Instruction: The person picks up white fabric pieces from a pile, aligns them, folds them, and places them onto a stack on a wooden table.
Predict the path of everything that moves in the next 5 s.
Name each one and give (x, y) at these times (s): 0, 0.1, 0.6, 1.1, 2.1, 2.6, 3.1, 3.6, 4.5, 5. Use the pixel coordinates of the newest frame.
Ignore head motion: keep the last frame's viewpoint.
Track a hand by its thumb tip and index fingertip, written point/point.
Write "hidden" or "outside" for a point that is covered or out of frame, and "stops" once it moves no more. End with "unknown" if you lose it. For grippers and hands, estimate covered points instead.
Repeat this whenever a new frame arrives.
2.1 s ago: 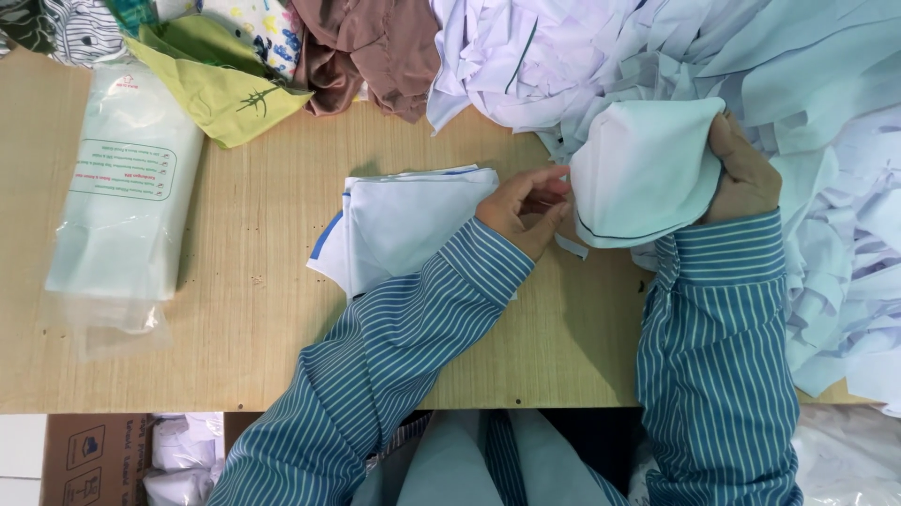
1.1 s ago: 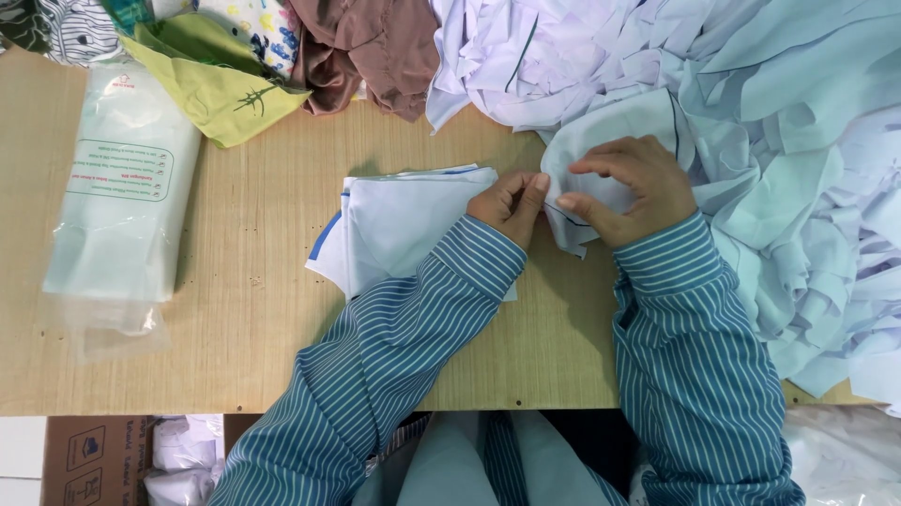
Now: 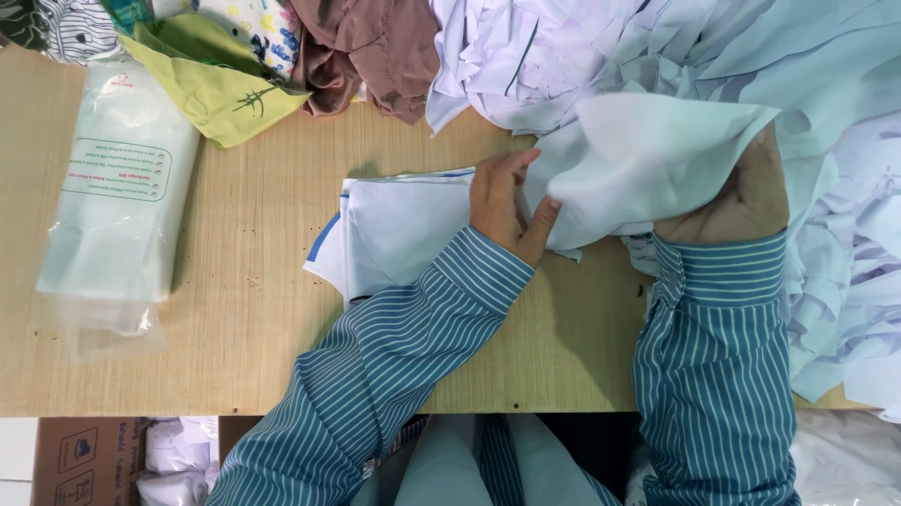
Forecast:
white curved fabric piece with dark edge line: (645, 162) (641, 174) (615, 188) (472, 192) (420, 250) (416, 260) (390, 237) stops
white curved fabric piece with dark edge line: (552, 157) (552, 157) (552, 157) (552, 157) (552, 157) (552, 157) (570, 201) (581, 201) (568, 200) (554, 223)
left hand: (557, 196)/(541, 161) (550, 190)/(545, 183) (573, 203)/(569, 197) (414, 181)/(409, 176) (375, 280)/(391, 275) (416, 259)/(397, 260) (544, 288)/(530, 267) (534, 215)/(535, 168) (541, 205)/(543, 195) (552, 192)/(557, 140)
right hand: (749, 121)/(734, 113) (730, 127)/(723, 137) (698, 130)/(657, 126) (568, 188)/(570, 180) (522, 279)/(483, 276) (546, 250)/(509, 250) (646, 170)/(633, 153) (598, 183)/(614, 142) (592, 187)/(608, 161) (580, 180)/(581, 177)

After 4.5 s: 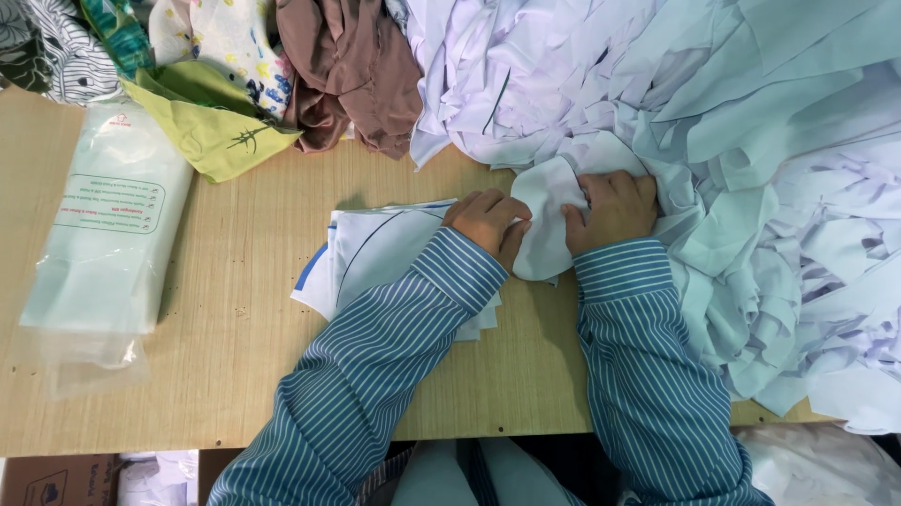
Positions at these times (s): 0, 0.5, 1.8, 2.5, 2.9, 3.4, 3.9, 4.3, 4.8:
white curved fabric piece with dark edge line: (546, 218) (529, 235) (515, 215) (415, 242) (394, 254) (398, 254) (398, 257) (411, 238) (411, 238)
white curved fabric piece with dark edge line: (602, 152) (602, 152) (602, 152) (602, 152) (602, 152) (602, 152) (602, 152) (577, 192) (622, 184)
left hand: (523, 224)/(525, 215) (531, 210)/(534, 163) (501, 181)/(507, 166) (391, 242)/(399, 209) (372, 255)/(382, 229) (356, 274)/(363, 232) (369, 244)/(369, 246) (554, 259)/(550, 252) (569, 227)/(577, 192)
right hand: (569, 208)/(584, 185) (556, 199)/(557, 196) (570, 195)/(570, 163) (492, 256)/(479, 206) (478, 268)/(464, 221) (480, 253)/(470, 214) (495, 249)/(475, 244) (655, 154)/(641, 145) (654, 171)/(667, 149)

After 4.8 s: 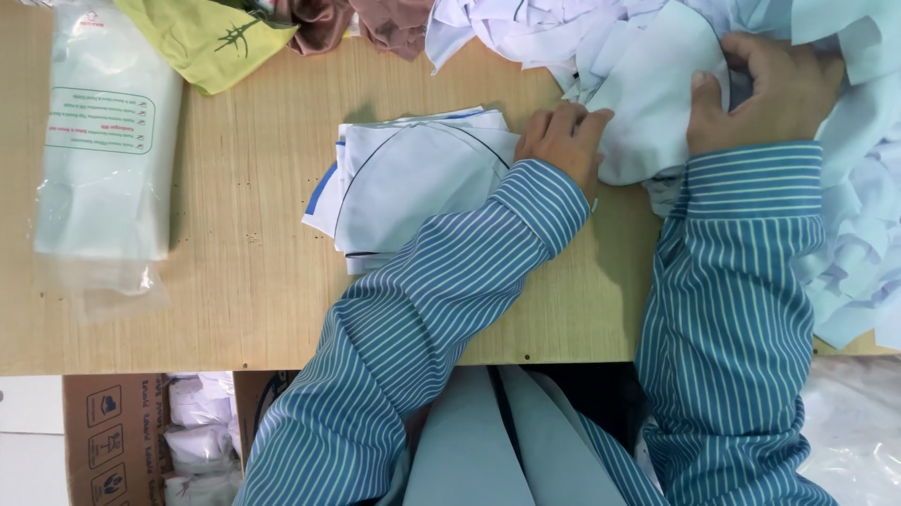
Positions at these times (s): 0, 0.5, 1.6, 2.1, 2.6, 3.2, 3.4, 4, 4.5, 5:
white curved fabric piece with dark edge line: (659, 98) (633, 122) (608, 117) (464, 134) (391, 178) (400, 184) (403, 186) (393, 195) stops
left hand: (591, 156)/(602, 112) (619, 117)/(624, 50) (585, 83)/(569, 114) (441, 84)/(431, 120) (377, 164)/(371, 150) (383, 186)/(367, 162) (385, 183)/(363, 159) (389, 265)/(388, 236) (410, 266)/(387, 229) (388, 231)/(385, 219)
right hand: (702, 81)/(723, 51) (650, 90)/(652, 82) (674, 57)/(656, 71) (563, 134)/(570, 115) (488, 193)/(477, 137) (490, 191)/(485, 141) (496, 182)/(498, 144) (463, 263)/(462, 215) (470, 247)/(464, 218) (478, 251)/(466, 215)

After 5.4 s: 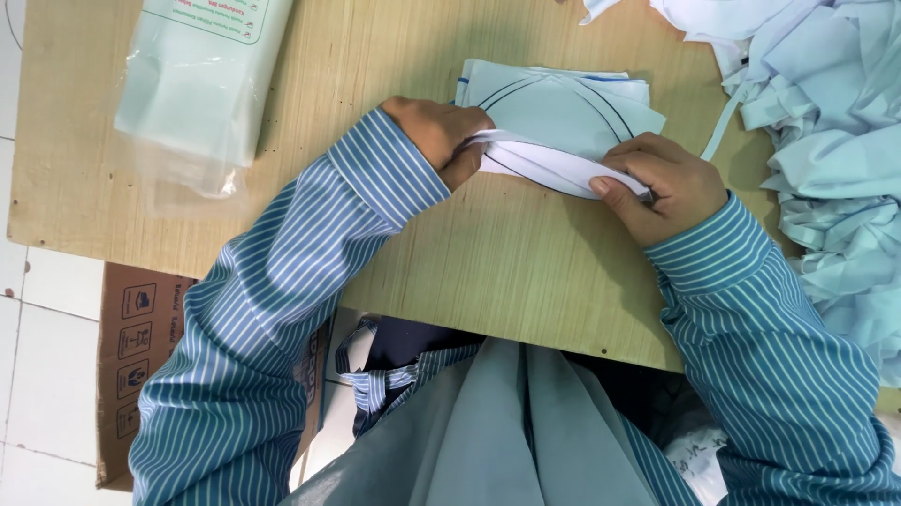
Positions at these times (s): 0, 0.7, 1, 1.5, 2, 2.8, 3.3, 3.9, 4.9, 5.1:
white curved fabric piece with dark edge line: (552, 115) (556, 100) (557, 92) hidden hidden hidden hidden hidden hidden hidden
stack of white fabric pieces: (555, 135) (554, 124) (552, 121) (552, 119) (557, 117) (567, 113) (614, 141) (617, 147) (620, 141) (622, 138)
left hand: (478, 147)/(482, 136) (485, 95)/(487, 111) (487, 114)/(484, 99) (485, 99)/(482, 100) (487, 97)/(481, 92) (485, 105)/(508, 57) (560, 198)/(575, 182) (530, 196)/(557, 193) (589, 243)/(565, 196) (587, 232)/(563, 201)
right hand: (598, 179)/(601, 178) (608, 162)/(618, 150) (605, 152)/(625, 138) (617, 139)/(643, 141) (643, 119)/(663, 105) (631, 132)/(672, 132) (656, 76)/(688, 36) (603, 255)/(571, 239) (590, 218)/(591, 218) (595, 220)/(590, 221)

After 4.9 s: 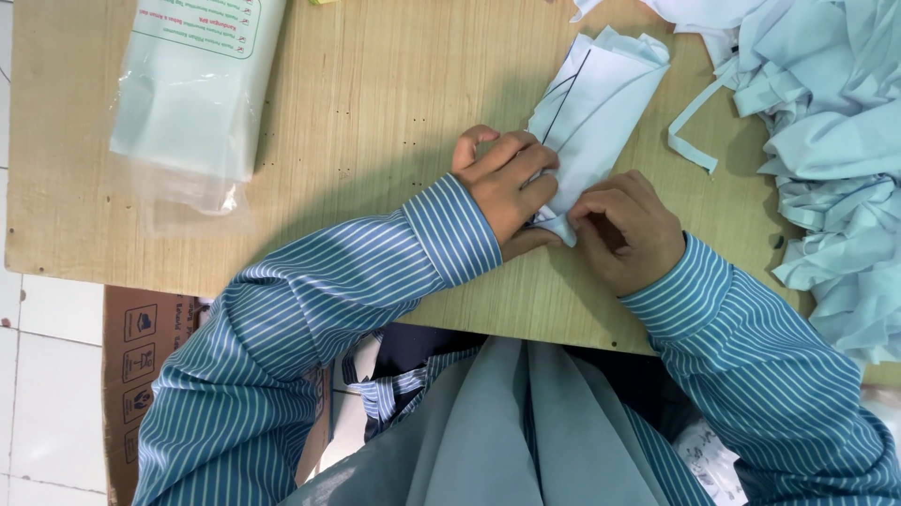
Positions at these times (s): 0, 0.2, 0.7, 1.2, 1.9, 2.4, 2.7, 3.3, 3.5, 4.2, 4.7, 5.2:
stack of white fabric pieces: (591, 134) (593, 130) (593, 128) (587, 124) (583, 123) (580, 129) (570, 151) (561, 139) (564, 140) (592, 152) (590, 139) (591, 150)
left hand: (572, 237)/(545, 191) (570, 226)/(544, 197) (568, 235)/(540, 195) (554, 213)/(543, 197) (558, 196)/(563, 166) (561, 220)/(555, 184) (524, 137)/(528, 115) (509, 140)/(514, 119) (513, 140)/(517, 120) (510, 143)/(517, 121) (513, 144)/(517, 126) (521, 148)/(516, 119)
right hand: (572, 212)/(573, 211) (577, 214)/(572, 215) (562, 223)/(568, 206) (575, 219)/(582, 202) (567, 212)/(587, 191) (550, 236)/(577, 206) (602, 183)/(618, 159) (510, 235)/(552, 166) (546, 201)/(551, 182) (621, 199)/(630, 195) (561, 173)/(573, 177) (649, 175)/(652, 156)

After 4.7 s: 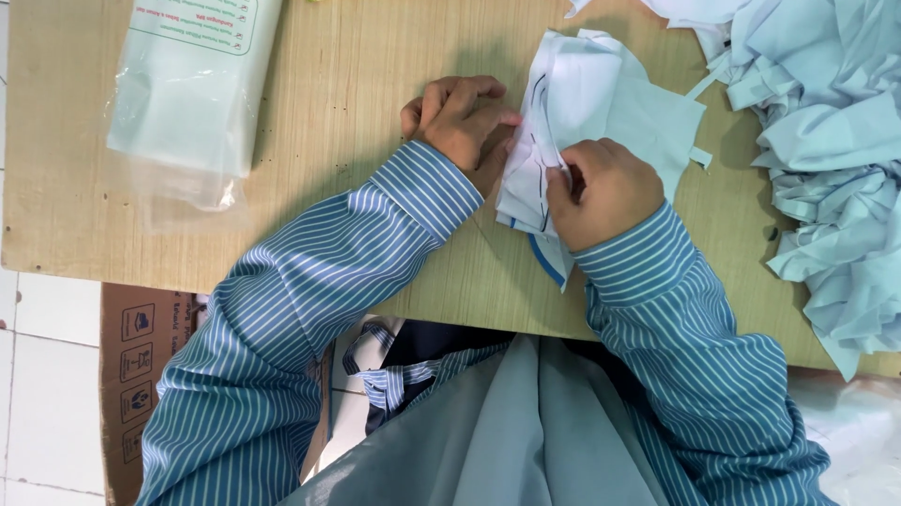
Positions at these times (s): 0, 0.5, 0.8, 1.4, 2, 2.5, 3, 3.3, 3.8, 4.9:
stack of white fabric pieces: (584, 138) (585, 149) (584, 148) (588, 154) (588, 148) (589, 159) stops
left hand: (508, 143)/(513, 126) (516, 147)/(512, 118) (509, 152)/(516, 109) (534, 174)/(525, 155) (534, 171)/(526, 154) (528, 173)/(528, 152) (531, 172)/(529, 153) (535, 165)/(531, 115) (500, 141)/(532, 114) (513, 114)/(519, 100)
right hand: (556, 171)/(568, 176) (643, 173)/(645, 153) (660, 166)/(662, 146) (695, 89)/(686, 74) (560, 155)/(577, 139) (698, 160)/(704, 153) (640, 140)/(659, 132) (643, 130)/(653, 132) (652, 125)/(668, 123) (623, 134)/(675, 160)

